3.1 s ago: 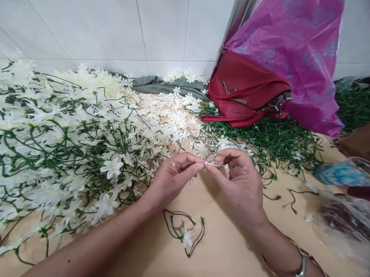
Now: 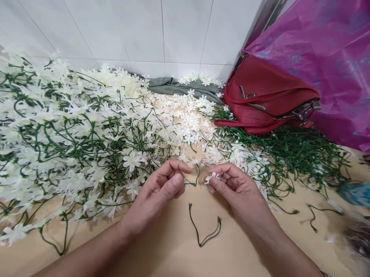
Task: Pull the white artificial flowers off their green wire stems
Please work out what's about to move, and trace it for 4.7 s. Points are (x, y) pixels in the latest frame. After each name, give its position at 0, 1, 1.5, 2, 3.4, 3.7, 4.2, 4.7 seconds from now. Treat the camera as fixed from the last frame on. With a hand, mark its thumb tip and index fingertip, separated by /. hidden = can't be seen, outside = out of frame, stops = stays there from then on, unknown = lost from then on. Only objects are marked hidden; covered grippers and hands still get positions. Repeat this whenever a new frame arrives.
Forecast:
green wire stem with a white flower: (188, 182) (189, 180) (195, 188) (195, 184) (196, 187) (195, 188) (196, 181) (197, 184)
small white artificial flower: (212, 178) (203, 193) (206, 192) (208, 188) (203, 190) (202, 189) (202, 181) (203, 188)
left hand: (182, 175)/(190, 173) (183, 174)/(185, 179) (196, 189)/(196, 191) (192, 179)/(189, 186) (198, 187)/(197, 192) (198, 185)/(197, 192) (197, 179)/(197, 186) (199, 183)/(199, 191)
right hand: (208, 177)/(210, 175) (197, 194)/(195, 173) (201, 192)/(200, 187) (206, 187)/(209, 185) (200, 190)/(207, 192) (200, 188)/(206, 192) (202, 183)/(205, 178) (202, 185)/(205, 190)

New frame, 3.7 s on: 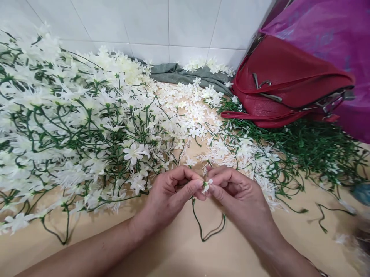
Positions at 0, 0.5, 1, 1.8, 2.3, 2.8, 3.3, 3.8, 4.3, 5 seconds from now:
green wire stem with a white flower: (202, 185) (202, 177) (203, 181) hidden hidden hidden hidden hidden hidden hidden
V-shaped green wire stem: (206, 235) (206, 235) (206, 235) (206, 235) (207, 222) (209, 211) (219, 170) (202, 184) (201, 189) (201, 180)
small white artificial flower: (208, 185) (208, 177) (209, 184) hidden hidden hidden hidden hidden hidden hidden
left hand: (204, 181)/(203, 189) (203, 175)/(203, 182) (205, 180)/(204, 187) (127, 124)/(75, 44) (148, 158)/(168, 127) (192, 182)/(203, 171) (218, 169)/(222, 166) (208, 162)/(207, 161) (205, 158)/(204, 163) (205, 149)/(202, 158)
right hand: (205, 184)/(212, 188) (208, 179)/(212, 173) (208, 181)/(211, 187) (251, 174)/(247, 177) (204, 240)/(184, 236) (225, 208)/(219, 214) (217, 190)/(225, 207) (219, 155)/(218, 160) (220, 147)/(220, 150) (213, 140)/(215, 143)

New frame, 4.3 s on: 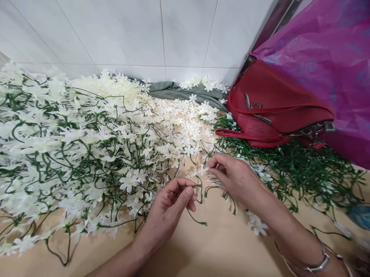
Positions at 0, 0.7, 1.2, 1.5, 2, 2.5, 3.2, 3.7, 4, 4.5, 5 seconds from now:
V-shaped green wire stem: (192, 214) (193, 205) (189, 224) (197, 217) (192, 215) (193, 233) (173, 222) (170, 219) (169, 222) stops
small white artificial flower: hidden hidden hidden hidden hidden hidden (207, 160) (196, 181) stops
left hand: (195, 186)/(195, 189) (195, 178)/(193, 183) (202, 186)/(199, 189) (213, 212)/(213, 212) (203, 200)/(205, 200) (204, 207)/(209, 203) (190, 184)/(190, 175) (198, 181)/(190, 190) (198, 181)/(190, 190) (198, 186)/(192, 192) (196, 187)/(193, 192)
right hand: (213, 168)/(212, 172) (203, 167)/(206, 168) (209, 160)/(215, 159) (207, 166)/(201, 164) (202, 168)/(195, 172) (201, 165)/(192, 158) (207, 161)/(203, 161) (202, 179)/(202, 174) (206, 182)/(212, 184) (202, 184)/(205, 196) (202, 181)/(206, 186)

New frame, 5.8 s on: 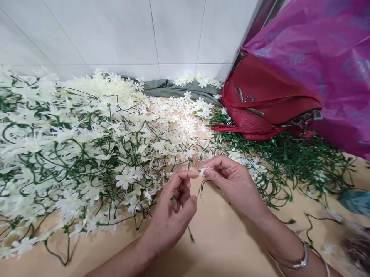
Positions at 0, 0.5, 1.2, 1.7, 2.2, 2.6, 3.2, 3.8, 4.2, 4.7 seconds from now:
V-shaped green wire stem: (186, 223) (180, 211) (190, 183) (191, 185) (189, 194) (188, 195) (187, 210) (187, 211) (189, 216) (202, 216)
small white artificial flower: (202, 172) (197, 204) (204, 182) (202, 184) (199, 186) (196, 185) (200, 183) (199, 186) (199, 184) (222, 215)
left hand: (201, 194)/(197, 179) (199, 193)/(199, 200) (197, 180)/(191, 189) (194, 184)/(193, 190) (191, 187)/(192, 194) (191, 184)/(192, 192) (192, 186)/(195, 193) (192, 186)/(194, 195) (192, 184)/(193, 192) (211, 215)/(210, 218)
right hand: (203, 169)/(204, 170) (196, 197)/(198, 204) (204, 177)/(207, 180) (199, 178)/(203, 182) (198, 181)/(200, 187) (196, 180)/(198, 186) (198, 181)/(202, 185) (199, 184)/(201, 187) (198, 181)/(200, 181) (201, 186)/(205, 195)

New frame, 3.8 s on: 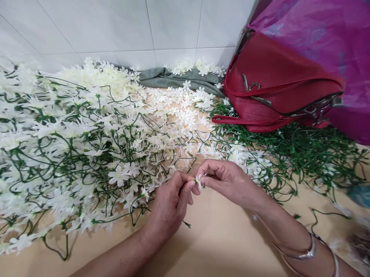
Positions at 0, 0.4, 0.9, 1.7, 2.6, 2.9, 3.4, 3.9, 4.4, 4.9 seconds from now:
V-shaped green wire stem: (185, 208) (187, 213) (201, 214) (195, 224) (195, 224) (195, 224) (195, 224) (195, 224) (204, 205) (211, 209)
small white artificial flower: (199, 182) (198, 179) (222, 212) (222, 208) (222, 208) (222, 208) (222, 208) (222, 208) (229, 214) (229, 211)
small white artificial flower: hidden hidden hidden hidden (203, 150) (211, 156) (212, 156) (214, 156) (221, 151) (222, 148)
left hand: (191, 182)/(193, 191) (191, 179)/(192, 188) (211, 212)/(210, 215) (198, 191)/(207, 189) (202, 147)/(197, 150) (212, 159)/(206, 161) (212, 162)/(208, 162) (210, 162)/(209, 157) (207, 236)/(201, 244) (213, 239)/(214, 239)
right hand: (198, 179)/(201, 183) (197, 176)/(199, 176) (201, 181)/(205, 190) (218, 152)/(212, 154) (225, 152)/(228, 152) (217, 157)/(217, 161) (211, 159)/(212, 163) (214, 157)/(217, 159) (218, 153)/(225, 155) (223, 148)/(224, 149)

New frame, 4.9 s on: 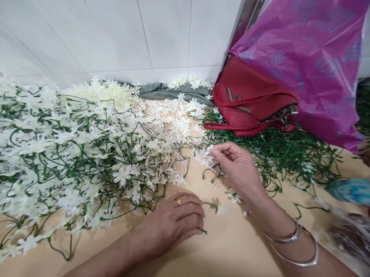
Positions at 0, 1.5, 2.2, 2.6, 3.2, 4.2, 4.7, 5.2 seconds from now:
V-shaped green wire stem: (202, 205) (186, 204) (184, 204) (184, 201) (187, 204) (183, 205) (183, 202) hidden
small white artificial flower: (220, 208) (202, 206) (202, 203) (198, 200) (200, 205) (199, 206) (197, 201) hidden
small white artificial flower: (210, 150) (185, 182) (184, 183) (183, 177) (187, 183) (185, 184) (185, 184) hidden
left hand: (204, 231)/(206, 232) (181, 184)/(182, 192) (180, 184)/(180, 193) (177, 179)/(180, 187) (181, 183)/(183, 192) (180, 184)/(182, 193) (177, 186)/(180, 187) (181, 221)/(191, 216)
right hand: (211, 150)/(213, 152) (183, 180)/(188, 184) (183, 181)/(186, 185) (185, 177)/(184, 171) (185, 182)/(189, 185) (182, 181)/(187, 186) (198, 166)/(199, 166) (211, 175)/(210, 181)

